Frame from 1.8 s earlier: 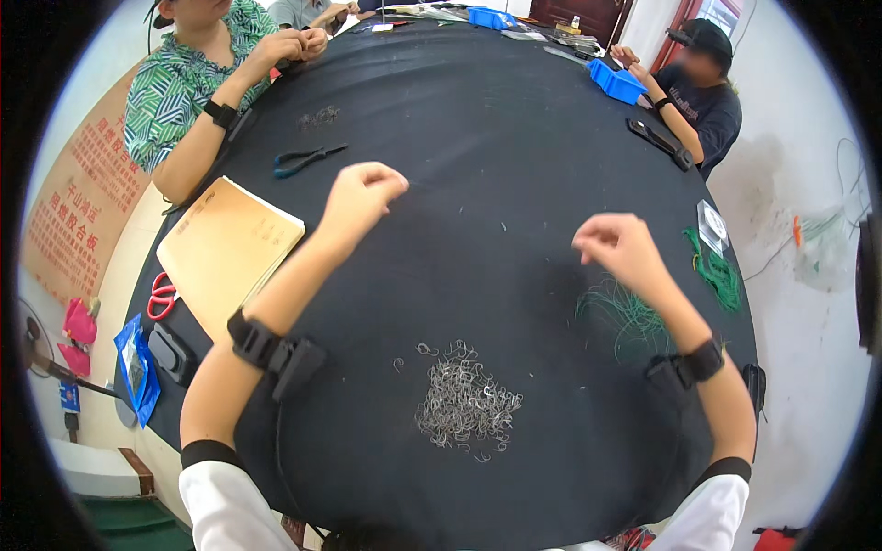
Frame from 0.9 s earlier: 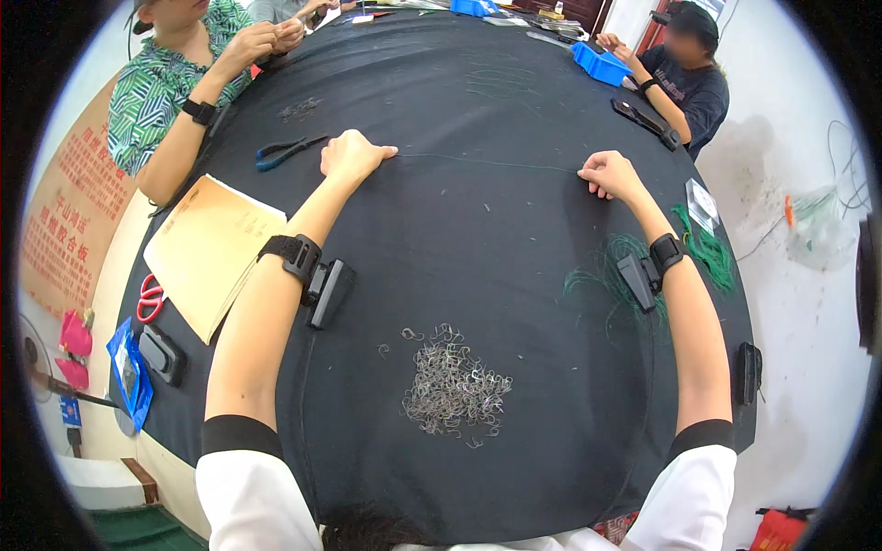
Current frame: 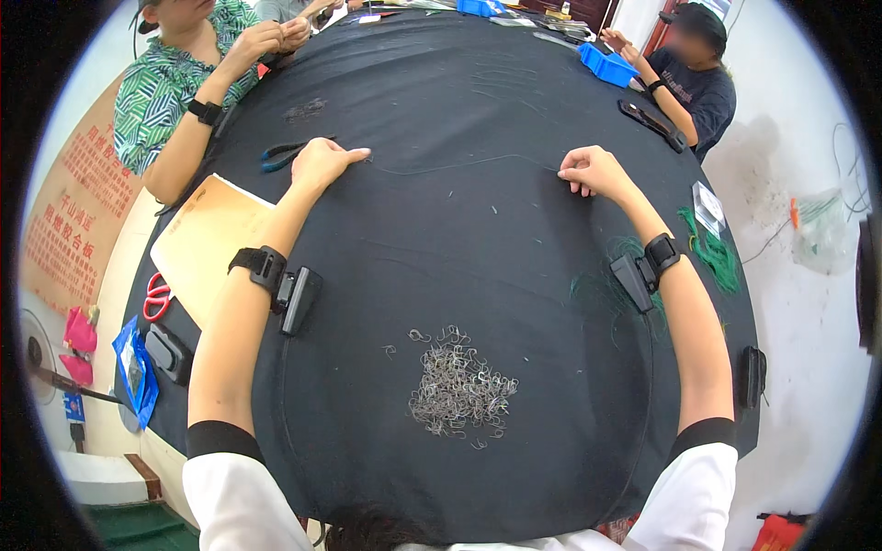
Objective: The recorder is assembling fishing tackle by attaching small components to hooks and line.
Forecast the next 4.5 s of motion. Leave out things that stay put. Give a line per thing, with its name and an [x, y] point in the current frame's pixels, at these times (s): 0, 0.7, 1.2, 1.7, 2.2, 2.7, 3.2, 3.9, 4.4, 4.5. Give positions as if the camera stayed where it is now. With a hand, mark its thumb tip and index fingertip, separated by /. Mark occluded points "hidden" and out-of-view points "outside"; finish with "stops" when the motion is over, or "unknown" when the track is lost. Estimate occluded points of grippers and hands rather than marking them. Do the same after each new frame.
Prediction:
green fishing line strand: hidden hidden hidden hidden [580, 278] [515, 259] [498, 293] [489, 311] [497, 293] [498, 292]
left hand: [362, 156]/[341, 163] [342, 153]/[329, 156] [340, 153]/[327, 168] [353, 190]/[338, 193] [485, 276]/[484, 246] [495, 258]/[498, 260] [458, 300]/[458, 291] [447, 309]/[443, 300] [441, 303]/[440, 292] [438, 305]/[438, 295]
right hand: [564, 173]/[566, 176] [567, 176]/[569, 177] [607, 186]/[610, 185] [599, 257]/[601, 248] [547, 265]/[547, 257] [511, 258]/[502, 266] [505, 287]/[503, 298] [509, 303]/[509, 315] [518, 289]/[513, 298] [519, 288]/[514, 298]

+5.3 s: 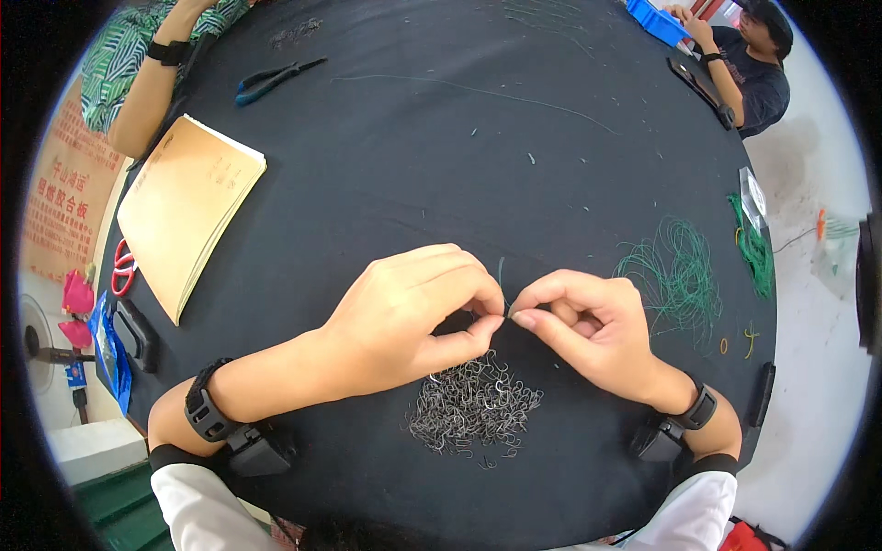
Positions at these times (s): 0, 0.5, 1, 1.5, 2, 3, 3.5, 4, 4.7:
green fishing line strand: [503, 292] [518, 296] [515, 311] [508, 294] [511, 306] [512, 315] [510, 320] [513, 322] [506, 330]
small metal fishing hook: [504, 315] [513, 320] [512, 312] [512, 313] [511, 309] [524, 320] [511, 323] [512, 329] [508, 335]
right hand: [526, 316]/[523, 309] [524, 323]/[524, 319] [530, 319]/[525, 311] [531, 319]/[524, 306] [527, 319]/[523, 311] [537, 321]/[534, 309] [525, 328]/[512, 321] [526, 328]/[516, 330] [527, 334]/[516, 331]

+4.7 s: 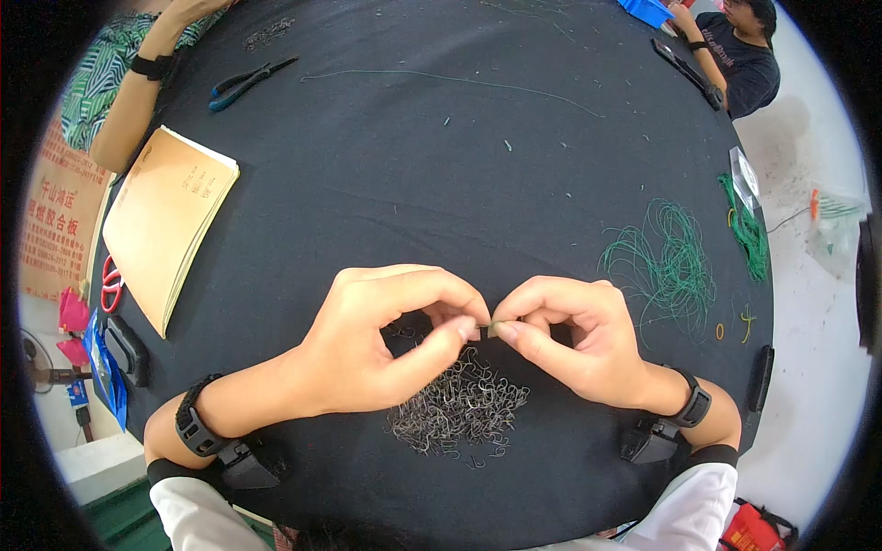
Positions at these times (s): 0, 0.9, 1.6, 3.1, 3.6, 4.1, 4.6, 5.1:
green fishing line strand: [487, 328] [448, 217] [271, 142] [505, 310] [498, 320] [492, 333] [500, 330] [506, 335]
left hand: [466, 333]/[474, 320] [363, 184]/[384, 187] [166, 156]/[182, 144] [442, 299]/[467, 315] [443, 309]/[464, 319] [449, 321]/[467, 330] [461, 336]/[471, 328] [465, 343]/[471, 322]
right hand: [509, 330]/[497, 328] [518, 278]/[498, 271] [637, 266]/[632, 253] [531, 341]/[529, 342] [537, 331]/[536, 336] [542, 362]/[542, 329] [556, 361]/[562, 324] [563, 335]/[565, 332]

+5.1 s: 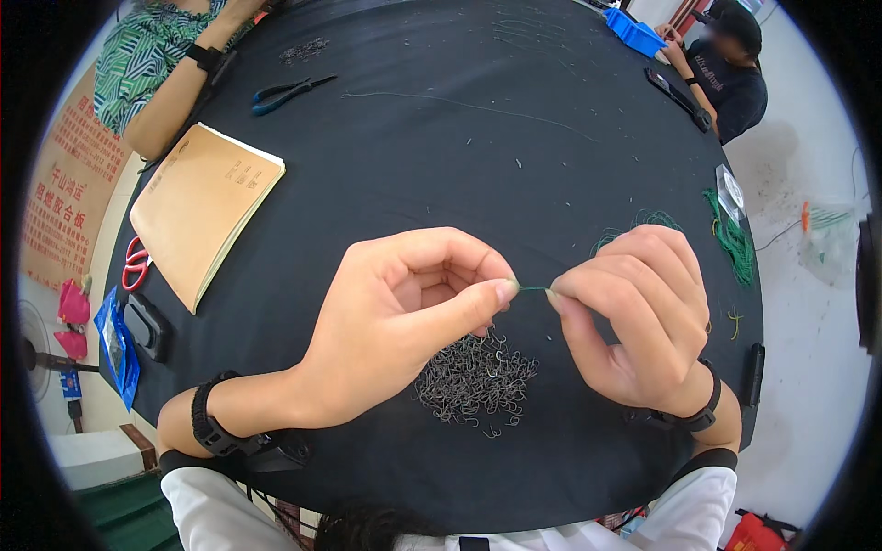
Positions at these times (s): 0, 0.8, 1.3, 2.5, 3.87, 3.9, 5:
green fishing line strand: [532, 288] [528, 290] [526, 292] [528, 287] [546, 337] [546, 338] [535, 345]
small metal fishing hook: [520, 288] [525, 290] [525, 292] [516, 284] [534, 329] [533, 329] hidden
left hand: [503, 291]/[505, 280] [502, 295]/[506, 283] [505, 298]/[512, 287] [481, 290]/[488, 279] [502, 327]/[514, 316] [501, 328]/[512, 317] [499, 335]/[515, 329]
right hand: [573, 293]/[576, 280] [548, 302]/[533, 280] [538, 287]/[524, 289] [522, 328]/[520, 316] [549, 305]/[553, 291] [549, 308]/[548, 294] [559, 315]/[556, 293]

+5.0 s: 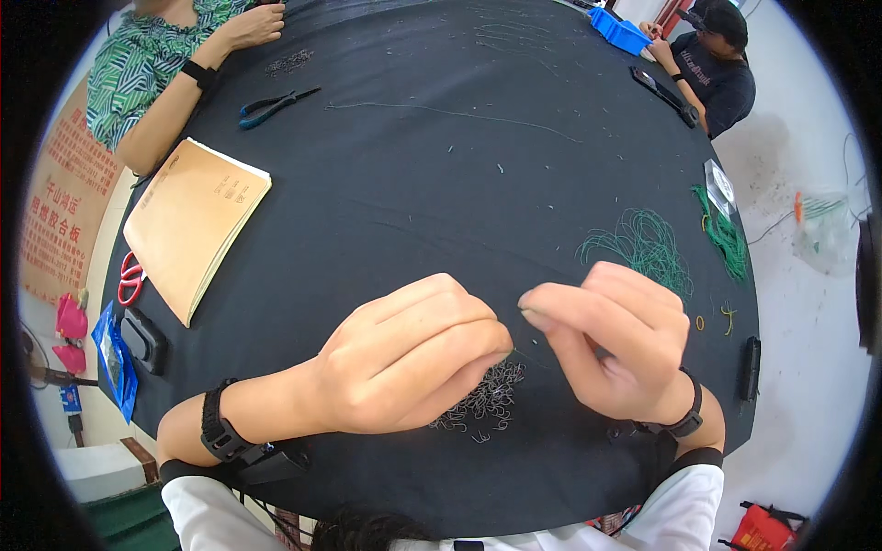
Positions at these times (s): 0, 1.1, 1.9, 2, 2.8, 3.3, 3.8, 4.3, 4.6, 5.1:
green fishing line strand: [521, 347] [521, 345] [527, 339] [526, 337] [532, 319] [529, 343] [514, 330] [527, 341] [526, 346] [530, 328]
left hand: [486, 339]/[499, 332] [491, 336]/[503, 326] [495, 336]/[502, 324] [492, 335]/[502, 323] [487, 324]/[504, 311] [498, 346]/[504, 330] [483, 324]/[494, 314] [493, 338]/[506, 331] [491, 338]/[506, 331] [487, 325]/[502, 317]
right hand: [545, 318]/[539, 296] [550, 357]/[540, 332] [537, 310]/[531, 301] [533, 315]/[527, 306] [540, 377]/[526, 354] [544, 316]/[545, 300] [514, 358]/[513, 347] [550, 328]/[547, 305] [528, 330]/[523, 317] [542, 373]/[535, 353]

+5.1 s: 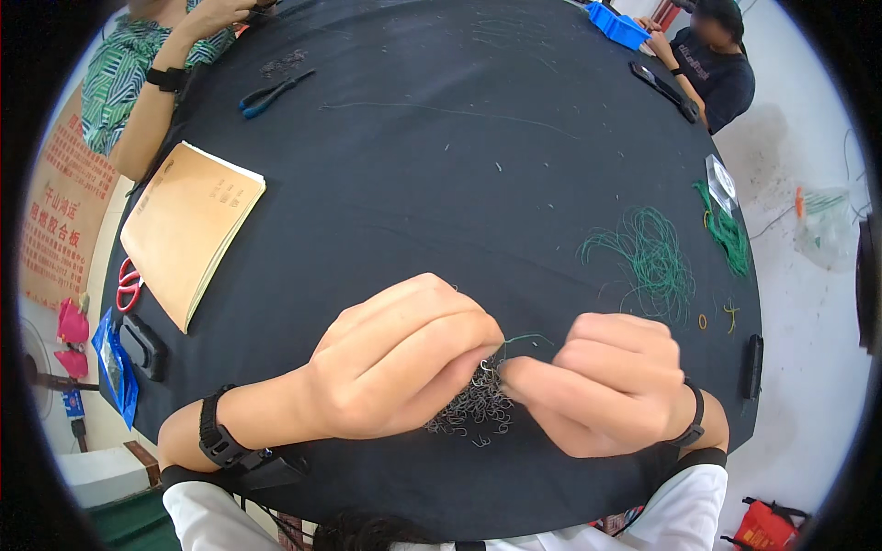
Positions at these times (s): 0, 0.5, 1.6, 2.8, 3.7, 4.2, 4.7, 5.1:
green fishing line strand: [520, 337] [518, 351] [498, 339] [513, 299] [494, 315] [524, 253] [570, 212] [574, 206]
small metal fishing hook: [504, 342] [507, 353] [496, 339] [504, 303] [491, 315] [473, 279] [462, 265] [456, 256]
left hand: [475, 334]/[488, 328] [477, 344]/[489, 339] [468, 337]/[479, 327] [476, 322]/[480, 305] [470, 318]/[470, 308] [465, 284]/[466, 283] [455, 268]/[454, 273] [447, 256]/[446, 262]
right hand: [533, 381]/[524, 364] [512, 351]/[510, 343] [503, 353]/[489, 359] [534, 299]/[519, 299] [507, 315]/[497, 314] [621, 210]/[591, 216] [757, 147]/[744, 125] [767, 148]/[760, 139]

